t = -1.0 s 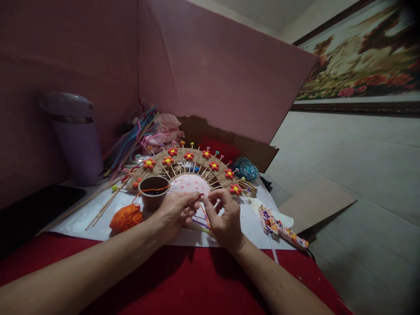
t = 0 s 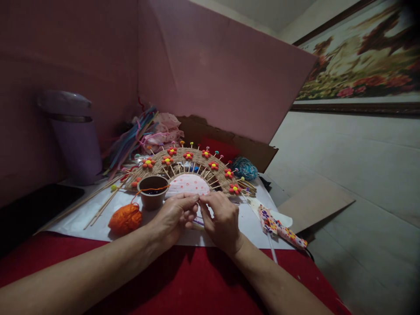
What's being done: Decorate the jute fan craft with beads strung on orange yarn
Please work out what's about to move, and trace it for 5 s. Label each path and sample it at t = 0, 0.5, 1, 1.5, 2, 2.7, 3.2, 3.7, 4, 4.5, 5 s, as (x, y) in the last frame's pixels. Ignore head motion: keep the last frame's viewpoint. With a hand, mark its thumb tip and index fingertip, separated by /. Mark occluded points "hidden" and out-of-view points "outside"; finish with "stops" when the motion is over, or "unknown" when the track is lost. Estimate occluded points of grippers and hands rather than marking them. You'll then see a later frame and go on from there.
short orange yarn strand: (199, 204) (200, 204) (204, 216) (200, 204) (205, 215) stops
right hand: (202, 203)/(199, 205) (201, 202)/(199, 202) (204, 201)/(201, 202) (204, 204)/(198, 203) (208, 201)/(205, 197) stops

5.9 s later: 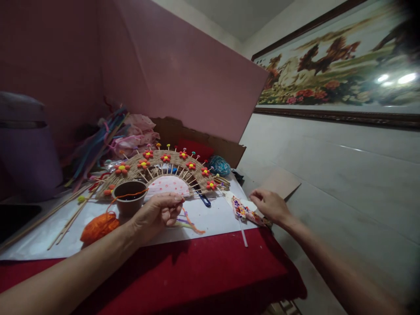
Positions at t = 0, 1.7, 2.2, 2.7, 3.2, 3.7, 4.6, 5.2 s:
short orange yarn strand: (190, 221) (231, 198) (197, 224) (209, 203) (209, 205) stops
floral hot glue gun: (248, 214) (285, 196) (270, 211) (291, 228) (245, 218) (242, 219) stops
left hand: (184, 201)/(182, 201) (233, 185)/(233, 187) (219, 192)/(218, 194) (209, 201)/(209, 204) (207, 205)/(207, 207) (208, 206)/(206, 210) stops
right hand: (252, 197)/(250, 201) (272, 199)/(271, 204) (259, 219)/(255, 213) (280, 242)/(266, 233) (231, 227)/(221, 212) (229, 226)/(219, 219) stops

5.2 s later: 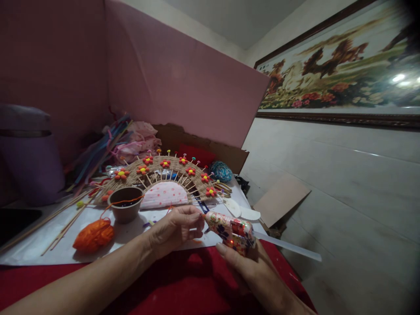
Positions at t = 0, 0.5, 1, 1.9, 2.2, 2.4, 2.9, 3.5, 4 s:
short orange yarn strand: (203, 216) (203, 216) (203, 216) (197, 237) (198, 236) (197, 237) (191, 236) (189, 232) (189, 233)
floral hot glue gun: (232, 232) (233, 232) (232, 233) (256, 210) (242, 215) stops
left hand: (202, 215)/(201, 220) (202, 216)/(199, 221) (202, 215)/(200, 220) (203, 217)/(202, 221) (203, 217)/(202, 222) (203, 217)/(201, 222) (194, 212)/(195, 216) (186, 213)/(187, 216) (188, 215)/(189, 218)
right hand: (220, 239)/(211, 230) (220, 238)/(212, 225) (220, 240)/(215, 233) (258, 213)/(254, 208) (248, 221)/(242, 213) (246, 220)/(246, 210) (207, 196)/(198, 200) (198, 221)/(191, 210) (201, 222)/(197, 214)

